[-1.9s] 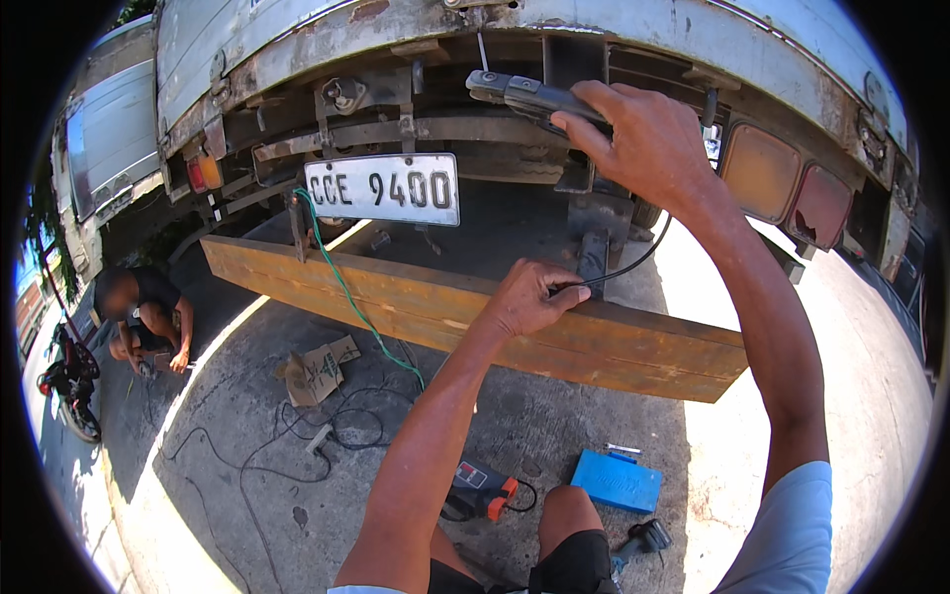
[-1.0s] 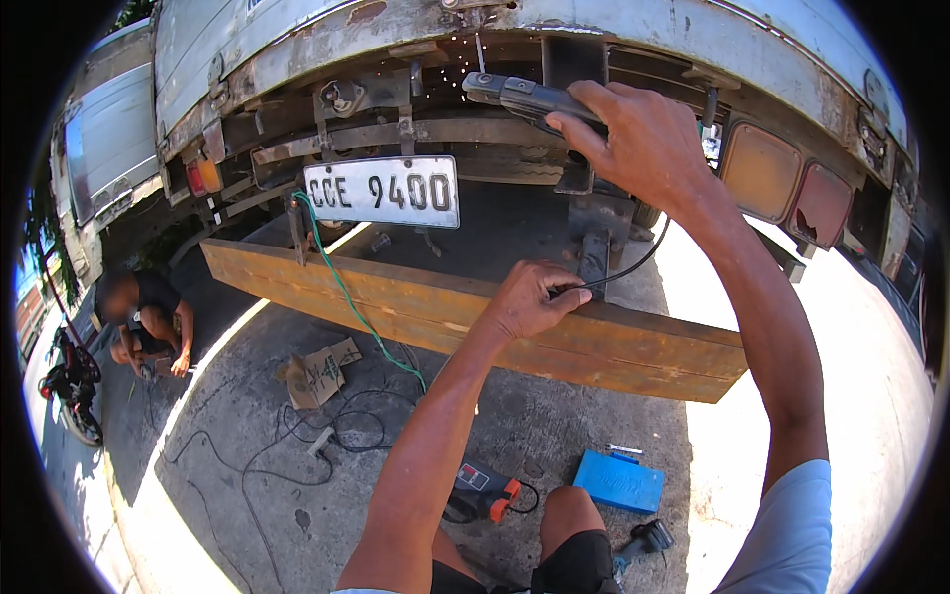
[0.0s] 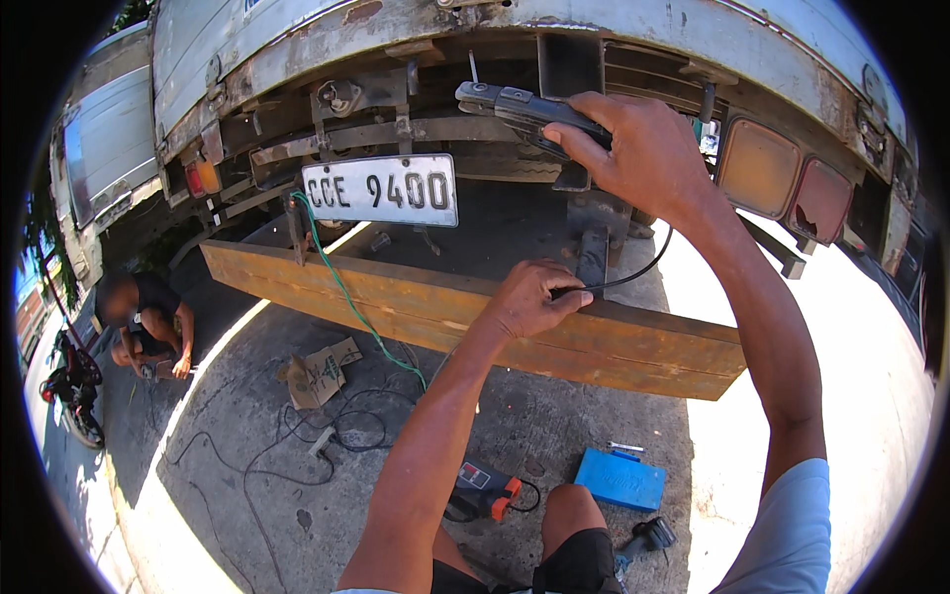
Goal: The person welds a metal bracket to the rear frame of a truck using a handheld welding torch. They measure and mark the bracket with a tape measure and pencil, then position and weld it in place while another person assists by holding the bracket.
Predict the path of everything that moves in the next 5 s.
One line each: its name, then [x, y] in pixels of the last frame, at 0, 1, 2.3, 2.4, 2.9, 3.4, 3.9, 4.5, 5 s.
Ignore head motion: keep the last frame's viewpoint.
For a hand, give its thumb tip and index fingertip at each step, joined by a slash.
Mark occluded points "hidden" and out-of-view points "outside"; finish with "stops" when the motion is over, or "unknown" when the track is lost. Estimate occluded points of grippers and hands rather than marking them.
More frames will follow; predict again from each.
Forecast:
black welding electrode holder: [531, 113] [528, 92] [529, 90] [528, 89] [524, 101] [529, 93] [528, 89] [526, 99] [530, 90]
right hand: [552, 138]/[576, 112] [544, 115]/[572, 86] [548, 115]/[574, 92] [548, 114]/[574, 91] [546, 124]/[573, 102] [550, 115]/[575, 92] [548, 111]/[577, 92] [549, 125]/[575, 103] [550, 116]/[576, 91]

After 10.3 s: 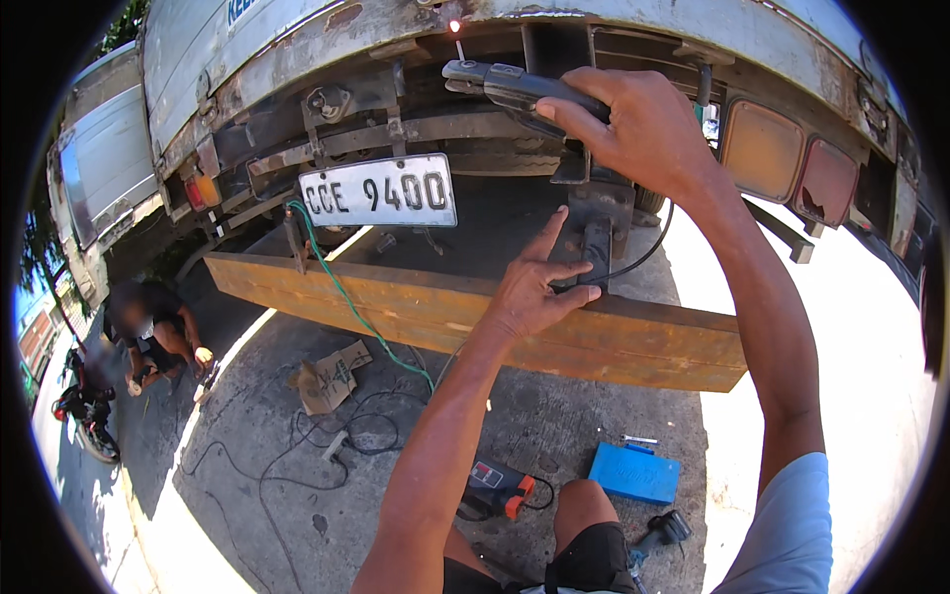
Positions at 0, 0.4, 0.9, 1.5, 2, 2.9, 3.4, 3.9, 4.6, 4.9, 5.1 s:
black welding electrode holder: [522, 91] [522, 85] [646, 207] [578, 224] [627, 245] hidden [883, 219] [859, 193] [850, 195] stops
left hand: [595, 294]/[588, 263] [595, 287]/[584, 255] [584, 313]/[575, 278] [556, 292]/[548, 265] [555, 304]/[547, 264] [564, 313]/[563, 271] [701, 334]/[699, 291] [739, 334]/[728, 314] stops
right hand: [544, 112]/[568, 90] [541, 105]/[567, 86] [669, 253]/[689, 213] [593, 274]/[597, 239] [638, 309]/[640, 273] unknown

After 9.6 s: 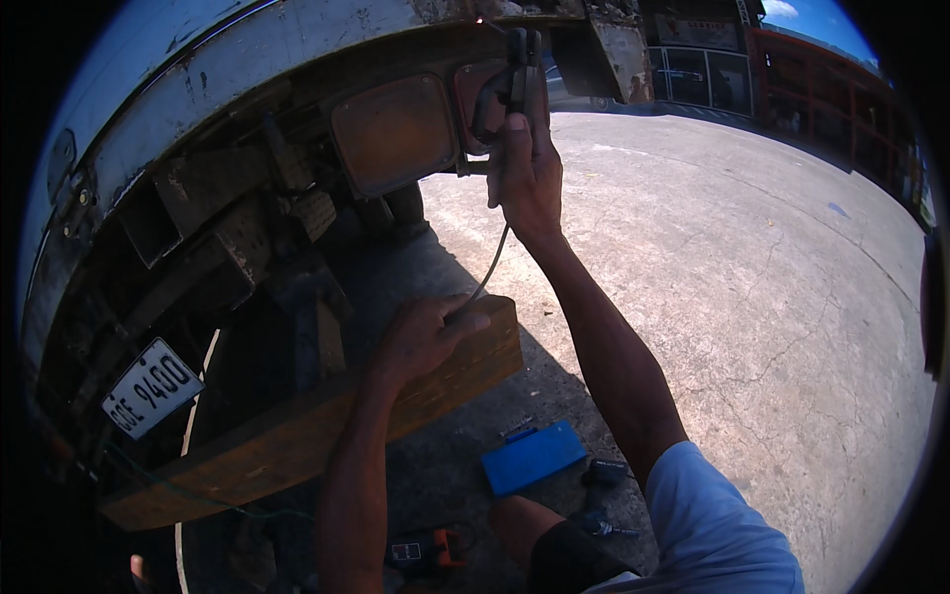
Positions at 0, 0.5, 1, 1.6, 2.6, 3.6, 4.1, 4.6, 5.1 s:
right hand: [515, 118]/[498, 125] [511, 111]/[495, 123] [510, 112]/[494, 129] [511, 112]/[497, 125] [508, 109]/[492, 126] [508, 110]/[493, 117] [504, 108]/[489, 132] [516, 109]/[499, 122] [504, 102]/[493, 118]

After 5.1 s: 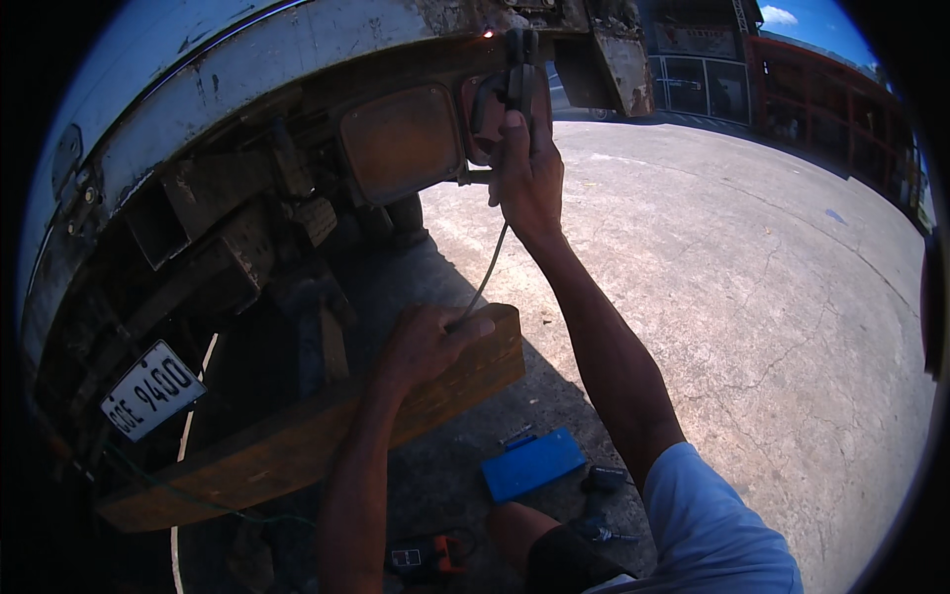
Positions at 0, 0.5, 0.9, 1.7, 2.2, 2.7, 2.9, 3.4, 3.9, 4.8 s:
black welding electrode holder: [517, 89] [513, 87] [509, 85] [542, 63] [525, 70] [522, 70] [521, 70] [531, 65] [521, 64] [516, 64]
right hand: [512, 114]/[500, 130] [509, 110]/[495, 133] [506, 109]/[492, 127] [541, 81]/[522, 99] [534, 87]/[526, 106] [527, 93]/[518, 95] [526, 92]/[518, 94] [539, 85]/[529, 108] [527, 89]/[520, 89] [521, 83]/[518, 101]

